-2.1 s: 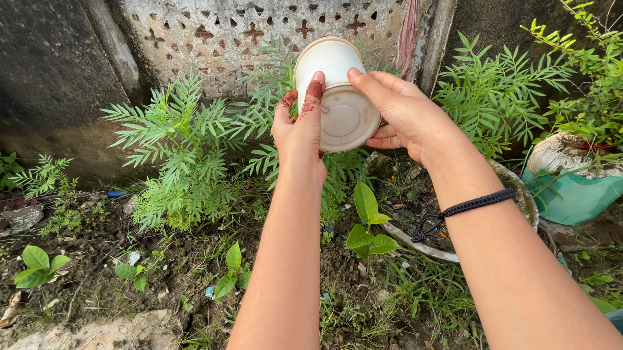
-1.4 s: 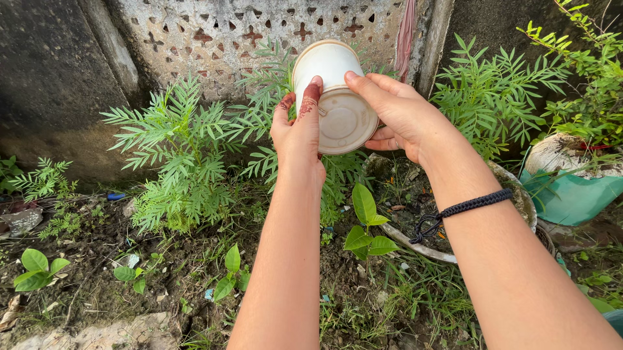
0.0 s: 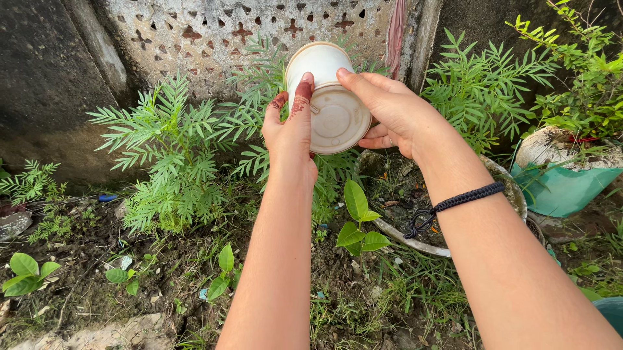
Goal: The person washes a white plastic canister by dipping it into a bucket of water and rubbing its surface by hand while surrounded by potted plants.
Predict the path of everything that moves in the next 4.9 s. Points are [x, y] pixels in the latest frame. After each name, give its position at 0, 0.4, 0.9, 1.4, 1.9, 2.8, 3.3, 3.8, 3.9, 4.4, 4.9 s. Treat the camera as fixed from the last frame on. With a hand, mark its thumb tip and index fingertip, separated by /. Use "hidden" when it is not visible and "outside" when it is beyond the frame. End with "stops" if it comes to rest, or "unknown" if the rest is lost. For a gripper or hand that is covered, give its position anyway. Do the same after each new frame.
left hand: [308, 80]/[290, 94] [308, 80]/[290, 92] [308, 74]/[287, 87] [309, 71]/[288, 84] [306, 73]/[284, 85] [305, 71]/[283, 84] [299, 69]/[281, 82] [297, 71]/[282, 85] stops
right hand: [342, 72]/[340, 87] [343, 69]/[340, 87] [343, 67]/[343, 77] [344, 64]/[341, 79] [342, 65]/[339, 81] [341, 62]/[340, 78] [336, 59]/[334, 76] [336, 62]/[335, 79] stops

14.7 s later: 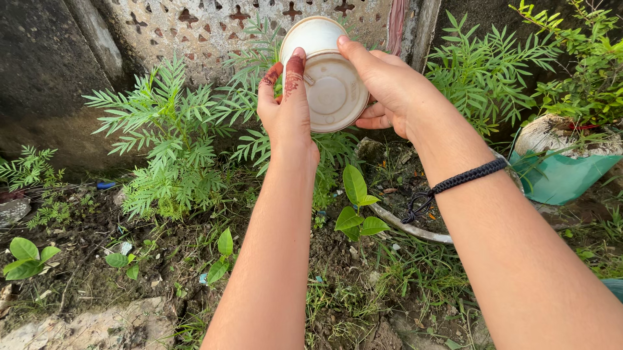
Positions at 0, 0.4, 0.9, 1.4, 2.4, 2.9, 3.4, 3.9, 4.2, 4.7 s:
left hand: [299, 56]/[284, 64] [299, 54]/[282, 63] [296, 53]/[280, 63] [293, 59]/[281, 69] [295, 61]/[284, 72] [298, 64]/[287, 74] [300, 66]/[289, 74] stops
right hand: [344, 38]/[342, 62] [343, 38]/[341, 63] [343, 36]/[338, 63] [343, 41]/[335, 68] [346, 42]/[340, 70] [349, 42]/[343, 72] [351, 46]/[344, 73] stops

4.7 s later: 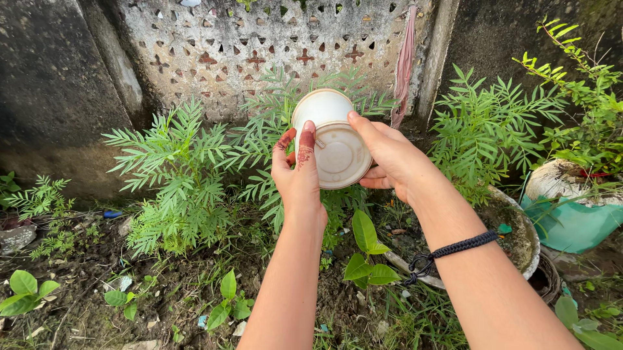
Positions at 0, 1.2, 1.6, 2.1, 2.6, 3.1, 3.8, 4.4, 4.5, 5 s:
right hand: [354, 114]/[349, 131] [356, 111]/[350, 129] [357, 113]/[351, 131] [357, 111]/[350, 127] [357, 110]/[350, 127] [357, 109]/[348, 126] [358, 109]/[350, 126] [360, 105]/[351, 125] stops

